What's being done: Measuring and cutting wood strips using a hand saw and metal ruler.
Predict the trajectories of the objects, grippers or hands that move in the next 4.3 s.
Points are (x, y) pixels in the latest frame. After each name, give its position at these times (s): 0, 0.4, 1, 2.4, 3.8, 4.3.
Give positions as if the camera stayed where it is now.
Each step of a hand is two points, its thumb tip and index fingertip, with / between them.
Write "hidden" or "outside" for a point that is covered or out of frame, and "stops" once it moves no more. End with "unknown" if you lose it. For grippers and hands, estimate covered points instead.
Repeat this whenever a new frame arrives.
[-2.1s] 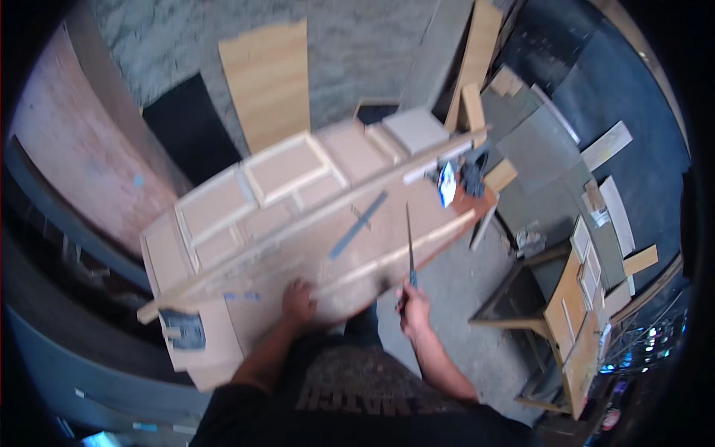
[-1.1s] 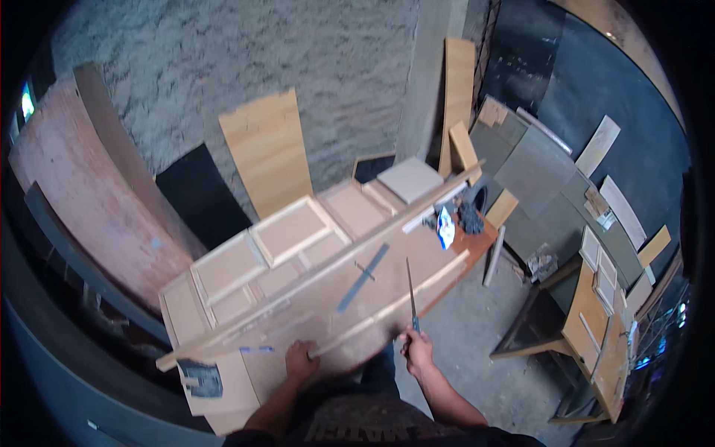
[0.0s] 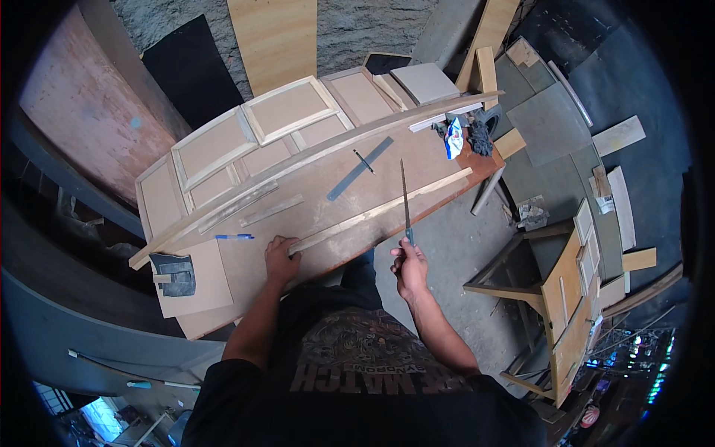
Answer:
hand saw with dark handle: (407, 210) (413, 216) (417, 217) (415, 216) (369, 250) (363, 258)
left hand: (300, 255)/(297, 241) (299, 255)/(296, 243) (297, 256)/(295, 243) (296, 258)/(292, 246) (334, 235)/(290, 216) (334, 235)/(287, 212)
right hand: (404, 238)/(401, 244) (415, 242)/(407, 248) (420, 242)/(410, 249) (418, 240)/(407, 246) (384, 284)/(377, 282) (378, 294)/(374, 289)

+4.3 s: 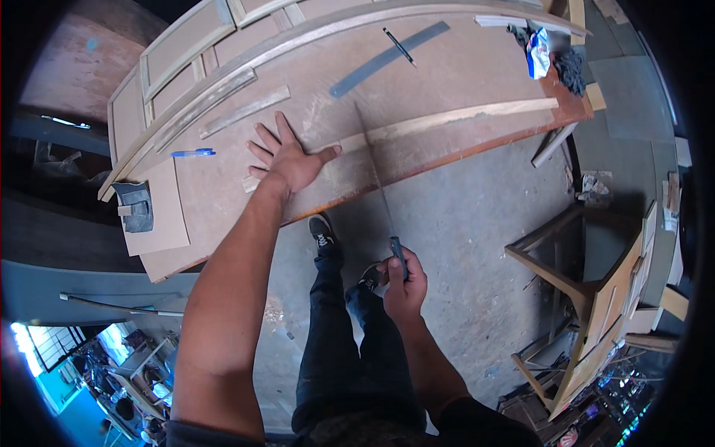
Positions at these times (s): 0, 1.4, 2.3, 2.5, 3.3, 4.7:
hand saw with dark handle: (382, 196) (363, 201) (364, 200) (365, 203) (368, 208) (356, 196)
right hand: (394, 258)/(391, 246) (379, 259)/(380, 240) (380, 256)/(381, 239) (381, 260)/(383, 243) (382, 268)/(385, 251) (370, 257)/(374, 240)

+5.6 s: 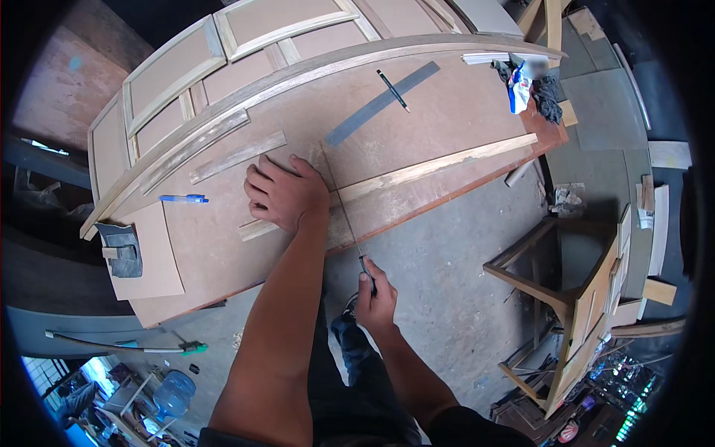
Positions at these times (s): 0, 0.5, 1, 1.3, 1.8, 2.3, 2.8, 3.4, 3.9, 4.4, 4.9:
hand saw with dark handle: (347, 219) (347, 226) (351, 244) (337, 214) (351, 243) (353, 262) (350, 248) (344, 220) (351, 244) (356, 257) (355, 259)
right hand: (367, 284)/(369, 269) (365, 290)/(367, 275) (361, 302)/(363, 287) (357, 280)/(357, 262) (363, 301)/(362, 284) (367, 321)/(368, 305) (362, 307)/(362, 290) (360, 283)/(359, 265) (365, 306)/(364, 291) (371, 315)/(370, 301) (369, 315)/(368, 299)

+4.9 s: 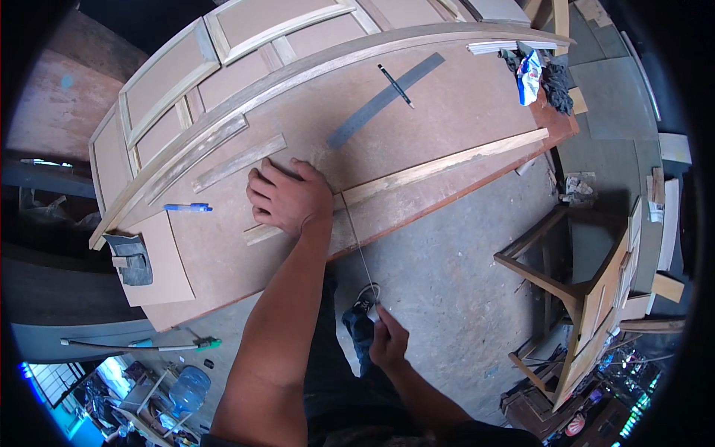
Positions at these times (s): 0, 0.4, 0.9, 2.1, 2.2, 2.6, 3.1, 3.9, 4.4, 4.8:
hand saw with dark handle: (363, 259) (364, 260) (351, 228) (365, 258) (349, 230) (357, 243) (345, 219) (351, 233) (344, 215) (343, 218)
right hand: (377, 315)/(377, 299) (378, 319)/(377, 305) (367, 290)/(365, 274) (377, 315)/(376, 300) (369, 293)/(367, 278) (371, 305)/(369, 290) (361, 285)/(360, 269) (365, 296)/(364, 280) (359, 279)/(358, 263) (360, 285)/(358, 270)

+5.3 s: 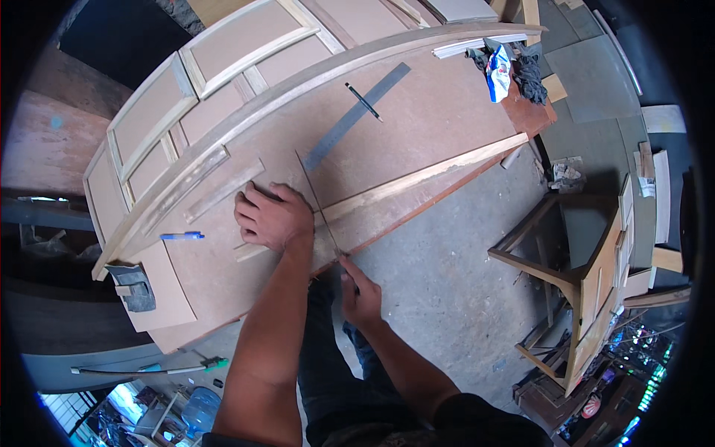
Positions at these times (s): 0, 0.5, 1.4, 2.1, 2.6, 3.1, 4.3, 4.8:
hand saw with dark handle: (326, 223) (338, 248) (348, 263) (331, 219) (337, 235) (348, 264) (331, 229) (347, 268)
right hand: (350, 292)/(348, 276) (354, 302)/(352, 288) (364, 322)/(362, 307) (351, 284)/(349, 270) (354, 293)/(353, 276) (364, 321)/(363, 306) (351, 298)/(350, 282) (363, 323)/(361, 308)

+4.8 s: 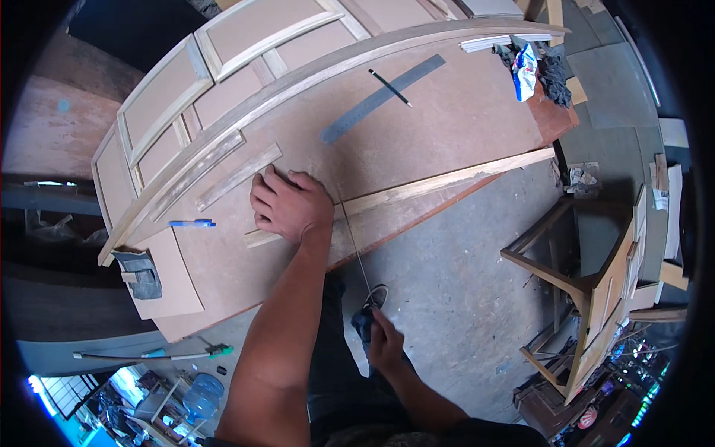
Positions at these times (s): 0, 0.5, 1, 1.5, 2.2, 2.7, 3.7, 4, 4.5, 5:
hand saw with dark handle: (360, 261) (358, 266) (351, 244) (431, 223) (444, 180) (486, 139) (472, 158) (439, 141) (440, 151) (440, 151)
long pale wood strip: (407, 191) (413, 192) (465, 184) stops
short pale wood piece: hidden hidden (292, 225) (299, 223) (293, 222) (239, 170) (231, 173) (213, 185) stops
left hand: (291, 177)/(267, 171) (290, 175)/(266, 168) (291, 175)/(270, 166) (299, 175)/(274, 166) (293, 239)/(290, 216) (237, 185)/(234, 165) (233, 190)/(228, 169) (215, 198)/(209, 180) (220, 197)/(215, 178) (221, 193)/(219, 176)
right hand: (374, 319)/(372, 303) (369, 323)/(369, 308) (361, 305)/(364, 287) (422, 284)/(431, 271) (432, 262)/(441, 247) (473, 218)/(480, 200) (457, 242)/(464, 227) (433, 226)/(441, 209) (433, 237)/(440, 222) (433, 236)/(442, 220)

